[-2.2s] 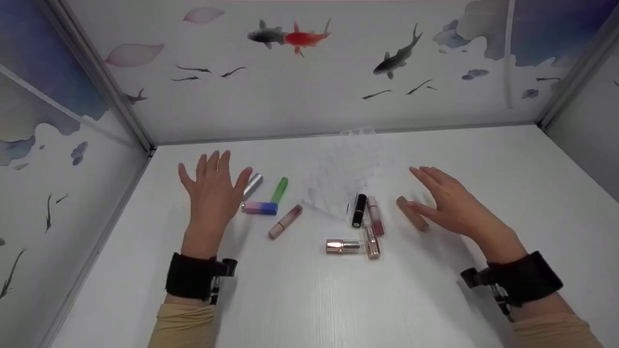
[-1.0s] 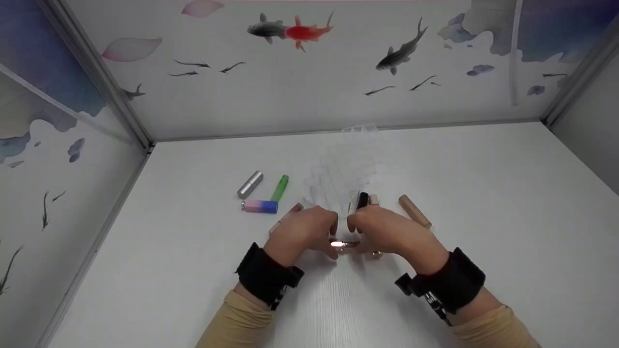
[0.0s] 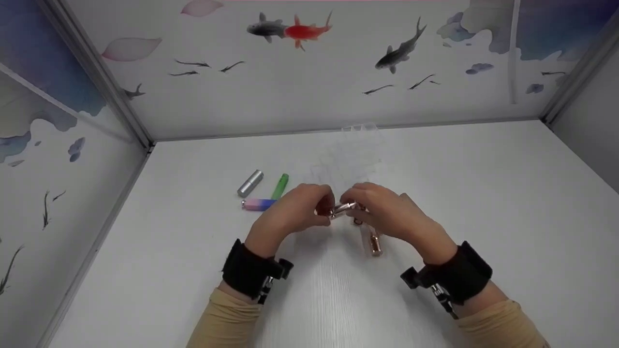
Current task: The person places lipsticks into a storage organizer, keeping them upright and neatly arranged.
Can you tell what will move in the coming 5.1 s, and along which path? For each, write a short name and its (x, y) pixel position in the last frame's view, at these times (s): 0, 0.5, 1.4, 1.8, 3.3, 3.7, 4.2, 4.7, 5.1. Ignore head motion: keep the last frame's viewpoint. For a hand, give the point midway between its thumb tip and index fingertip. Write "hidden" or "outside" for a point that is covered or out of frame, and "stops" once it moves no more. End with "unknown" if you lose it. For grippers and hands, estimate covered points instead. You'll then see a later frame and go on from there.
rose-gold lipstick in clear case: (339, 210) (351, 171) (354, 154) (354, 169) (353, 188) (353, 190) (351, 193) stops
left hand: (336, 217) (351, 177) (360, 152) (358, 161) (356, 176) (355, 178) stops
right hand: (350, 213) (361, 170) (360, 148) (360, 161) (358, 178) (358, 180) stops

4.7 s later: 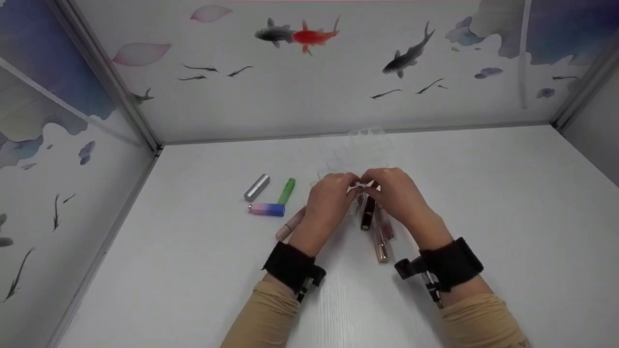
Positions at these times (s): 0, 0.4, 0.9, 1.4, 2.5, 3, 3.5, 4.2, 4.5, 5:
rose-gold lipstick in clear case: (381, 247) (381, 247) (381, 247) (381, 247) (375, 244) (370, 229) (358, 196) (353, 170) (350, 175) (350, 180)
left hand: (362, 186) (362, 186) (362, 184) (376, 212) (375, 251) (368, 245) (359, 207) (359, 171) (356, 170) (354, 173)
right hand: (365, 188) (365, 188) (370, 187) (383, 212) (378, 228) (373, 219) (366, 184) (361, 166) (359, 168) (359, 171)

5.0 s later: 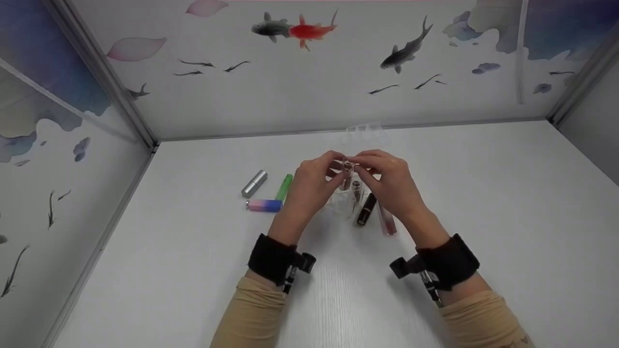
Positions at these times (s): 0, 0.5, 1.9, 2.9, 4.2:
rose-gold lipstick in clear case: (347, 176) (346, 179) (345, 194) stops
left hand: (352, 168) (351, 169) (350, 182) (349, 185) (323, 178)
right hand: (357, 167) (356, 169) (352, 184) (352, 189) (339, 192)

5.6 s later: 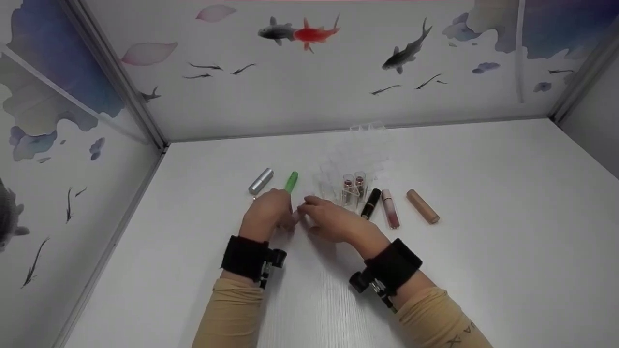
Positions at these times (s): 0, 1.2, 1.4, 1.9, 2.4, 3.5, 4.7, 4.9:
dusty pink lip gloss tube: (295, 216) (314, 171) (320, 163) (329, 160) (332, 165) (332, 176) (333, 182) (332, 183)
left hand: (295, 223) (320, 159) (325, 155) (333, 153) (336, 157) (335, 167) (336, 172) (336, 172)
right hand: (310, 220) (322, 170) (330, 162) (342, 156) (344, 159) (342, 170) (341, 176) (341, 175)

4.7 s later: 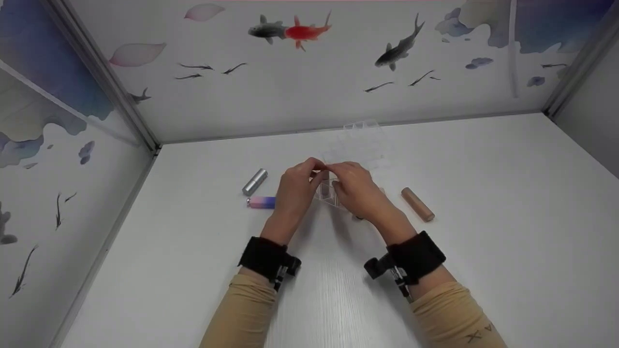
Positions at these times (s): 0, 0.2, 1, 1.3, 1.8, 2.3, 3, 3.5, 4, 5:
pink and blue gradient lipstick: (263, 202) (263, 202) (263, 202) (263, 202) (269, 195) (270, 200) (290, 159) (320, 145) (340, 143) (339, 160)
left hand: (330, 172) (330, 171) (284, 176) (275, 191) (270, 196) (271, 203) (294, 155) (323, 142) (342, 141) (344, 154)
right hand: (335, 175) (335, 175) (308, 182) (290, 198) (279, 210) (280, 215) (296, 174) (326, 149) (347, 143) (347, 155)

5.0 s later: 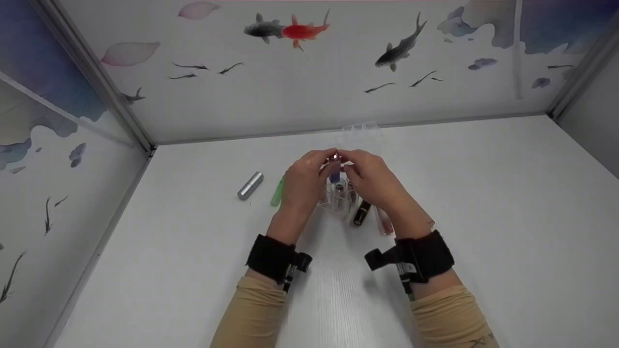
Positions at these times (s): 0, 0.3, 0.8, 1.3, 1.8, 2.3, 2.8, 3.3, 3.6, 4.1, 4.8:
silver lipstick tube: (251, 186) (251, 186) (251, 186) (251, 186) (251, 186) (251, 186) (251, 186) (249, 185) (249, 185) (247, 184) (251, 198)
left hand: (341, 159) (340, 161) (340, 167) (340, 170) (339, 172) (339, 173) (330, 162) (282, 159) (265, 168) (252, 183) (257, 197)
right hand: (344, 160) (343, 162) (342, 168) (340, 172) (339, 175) (340, 176) (339, 171) (316, 170) (287, 180) (264, 186) (266, 195)

